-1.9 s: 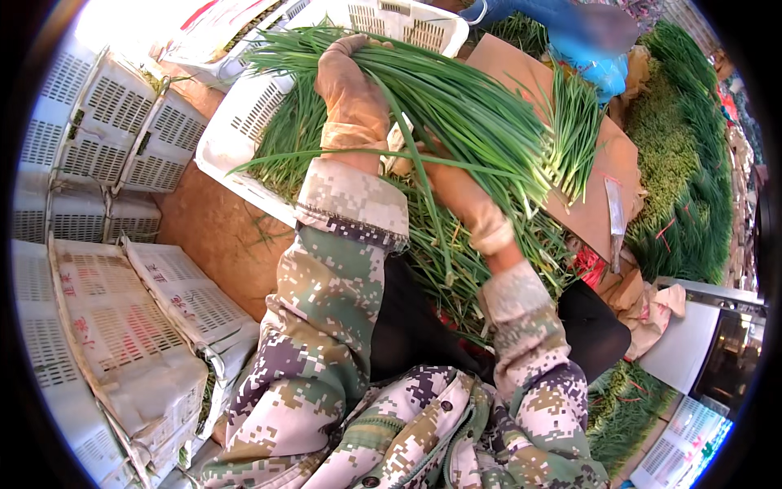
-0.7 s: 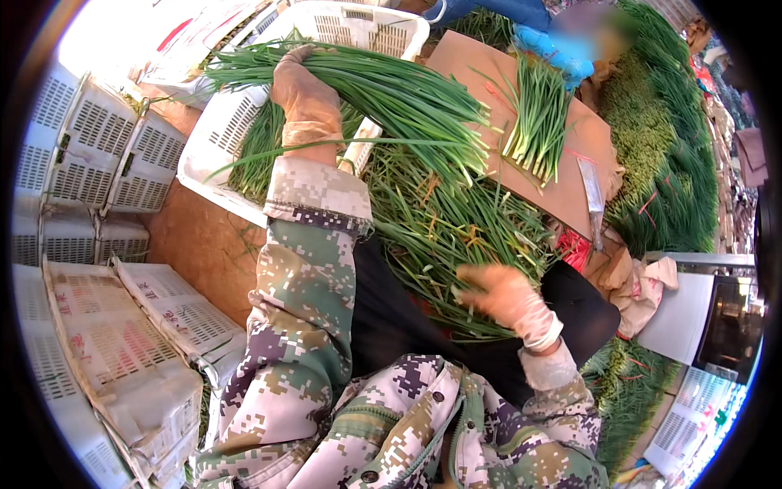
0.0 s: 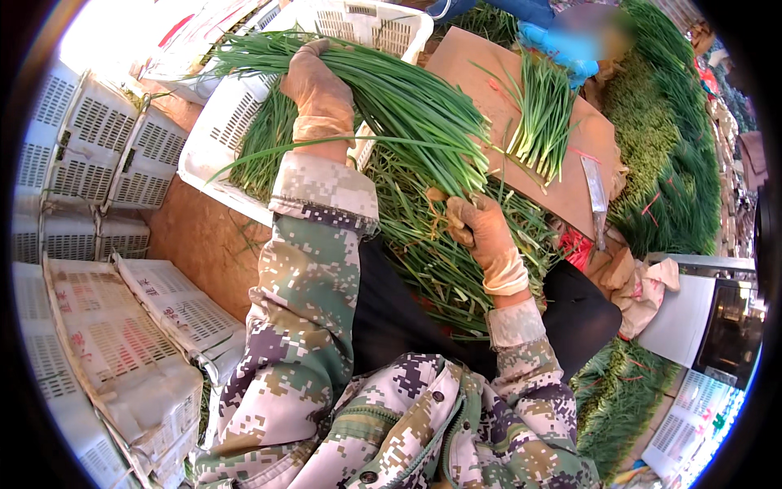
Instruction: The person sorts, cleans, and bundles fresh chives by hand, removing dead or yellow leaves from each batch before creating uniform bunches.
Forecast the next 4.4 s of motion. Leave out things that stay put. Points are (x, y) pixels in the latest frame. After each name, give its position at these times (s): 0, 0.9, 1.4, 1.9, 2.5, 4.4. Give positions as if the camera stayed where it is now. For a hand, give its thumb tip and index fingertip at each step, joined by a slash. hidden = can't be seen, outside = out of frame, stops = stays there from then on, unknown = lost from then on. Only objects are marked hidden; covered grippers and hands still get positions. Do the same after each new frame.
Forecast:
large bunch of green chives: (376, 92) (392, 100) (384, 91) (381, 87) (382, 84) (379, 93)
left hand: (313, 44)/(318, 44) (355, 32)/(364, 32) (312, 47)/(319, 48) (313, 43)/(320, 43) (317, 43)/(324, 42) (313, 45)/(318, 46)
right hand: (452, 195)/(435, 197) (512, 222)/(496, 218) (490, 298)/(496, 278) (466, 191)/(480, 179) (465, 174)/(478, 167) (490, 188)/(507, 167)

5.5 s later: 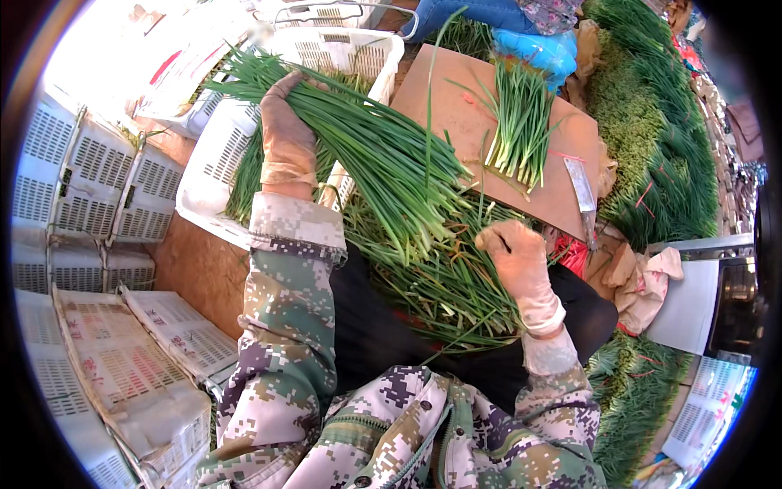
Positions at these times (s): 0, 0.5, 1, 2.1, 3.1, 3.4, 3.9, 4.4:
large bunch of green chives: (354, 137) (355, 139) (350, 134) (360, 146) (347, 158) (338, 158) (320, 176) (333, 162)
left hand: (294, 76)/(301, 76) (296, 77)/(302, 78) (291, 76)/(298, 77) (273, 79)/(282, 84) (260, 81)/(268, 83) (256, 82)/(272, 81) (242, 99)/(264, 97) (273, 83)/(291, 81)
right hand: (481, 235)/(484, 235) (449, 227)/(471, 188) (452, 262)/(453, 256) (469, 190)/(480, 169) (449, 236)/(465, 194) (454, 243)/(445, 235) (501, 259)/(500, 231) (433, 140)/(421, 132)

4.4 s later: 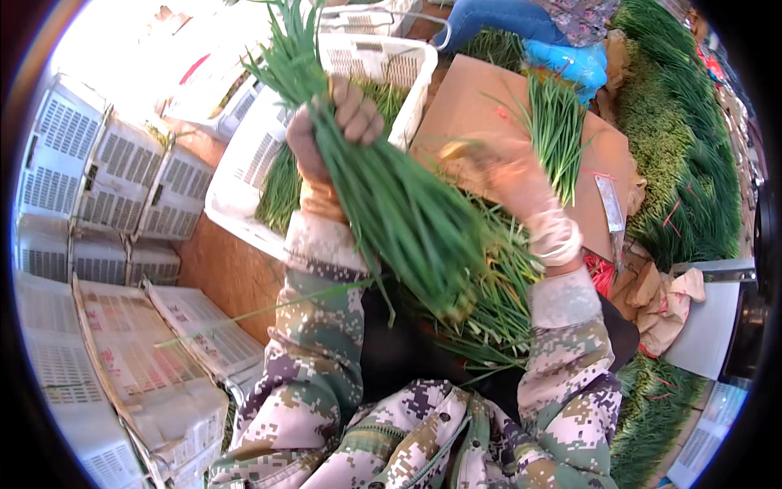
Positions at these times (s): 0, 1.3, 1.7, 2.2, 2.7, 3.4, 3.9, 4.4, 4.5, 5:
large bunch of green chives: (373, 183) (392, 160) (396, 154) (391, 160) (396, 162) (396, 167) (393, 162) (393, 163) (395, 161) (394, 168)
left hand: (313, 101)/(330, 99) (335, 93)/(348, 90) (318, 92)/(325, 91) (326, 95)/(332, 96) (335, 94)/(343, 95) (343, 92)/(353, 95) (347, 91)/(358, 97) (334, 95)/(342, 95) (337, 93)/(345, 93) (344, 91)/(353, 93)
right hand: (470, 162)/(458, 154) (471, 190)/(470, 171) (542, 316)/(542, 310) (465, 211)/(463, 192) (463, 189)/(471, 174) (476, 184)/(477, 178) (499, 202)/(499, 198) (558, 296)/(547, 295) (538, 331)/(530, 330) (456, 218)/(460, 193)

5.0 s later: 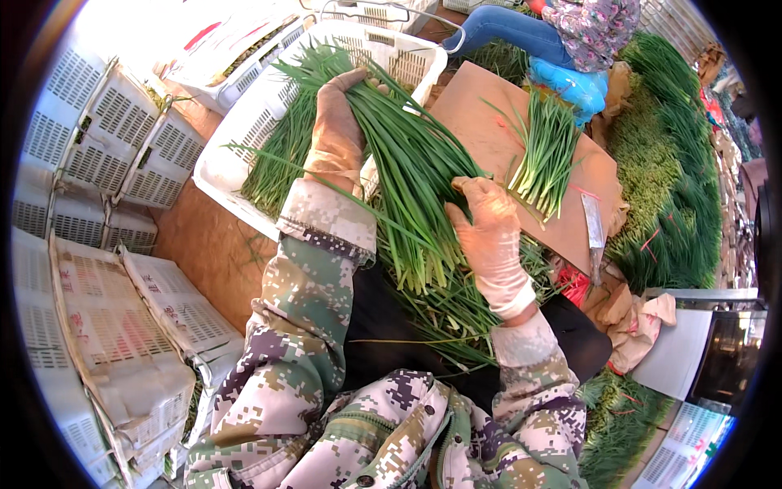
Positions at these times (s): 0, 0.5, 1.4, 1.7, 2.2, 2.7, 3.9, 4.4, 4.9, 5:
large bunch of green chives: (397, 153) (397, 148) (392, 151) (394, 149) (389, 153) (390, 159) (459, 45) (439, 22) (489, 58) (496, 65)
left hand: (358, 72)/(366, 75) (371, 71)/(381, 71) (346, 69)/(350, 75) (340, 72)/(345, 76) (334, 70)/(340, 74) (332, 72)/(346, 76) outside outside outside outside
right hand: (450, 209)/(459, 185) (456, 192)/(461, 184) (617, 248)/(604, 265) (545, 323)/(541, 330) (484, 231)/(490, 222) (464, 216)/(466, 205) (483, 138)/(502, 108) (466, 219)/(469, 205) (470, 136)/(555, 81) (461, 120)/(541, 73)

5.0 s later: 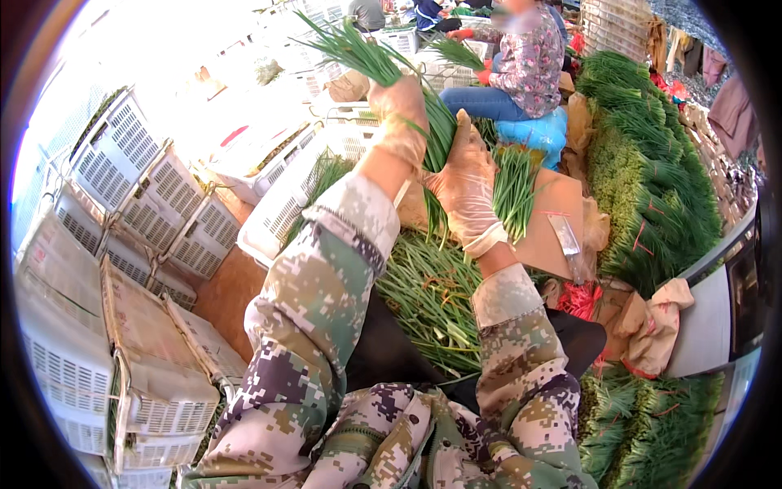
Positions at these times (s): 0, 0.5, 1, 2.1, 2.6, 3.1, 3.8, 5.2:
large bunch of green chives: (433, 122) (437, 167) (442, 176) (410, 216) (414, 217) stops
left hand: (401, 73)/(405, 69) (447, 131)/(445, 125) (467, 166)/(457, 148) (423, 192)/(434, 184) (418, 187)/(432, 179) (420, 191)/(429, 178) (423, 191)/(428, 181) (424, 195)/(426, 186)
right hand: (416, 175)/(466, 116) (426, 194)/(440, 165) (435, 214)/(446, 189) (499, 150)/(543, 103) (444, 200)/(441, 190) (427, 205)/(430, 204) (446, 183)/(441, 191) (446, 204)/(436, 189)

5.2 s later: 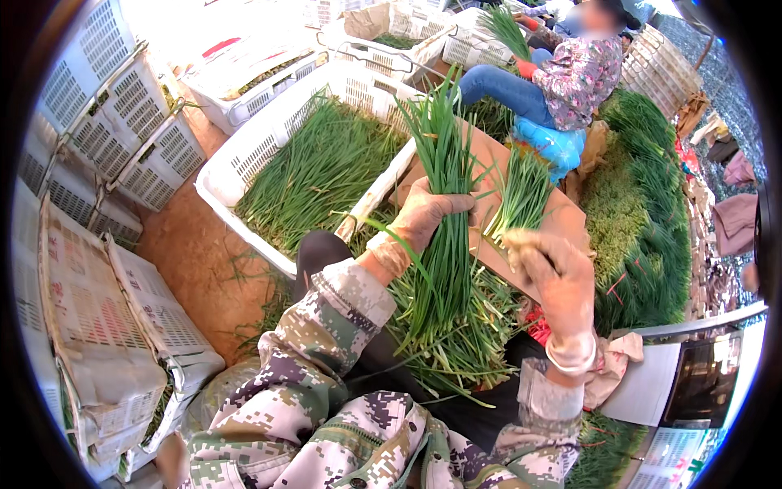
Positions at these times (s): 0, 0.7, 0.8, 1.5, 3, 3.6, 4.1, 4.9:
large bunch of green chives: (447, 226) (455, 219) (457, 219) (454, 225) (427, 185) (467, 167) (472, 189) (454, 145)
left hand: (471, 201)/(472, 188) (483, 210)/(481, 190) (483, 211)/(481, 190) (485, 214)/(483, 188) (402, 86)/(418, 77) (450, 15)/(472, 6) (473, 62)/(483, 59) (440, 1)/(456, 1)
right hand: (515, 241)/(507, 218) (479, 151)/(478, 145) (481, 153)/(481, 148) (508, 180)/(495, 182) unknown

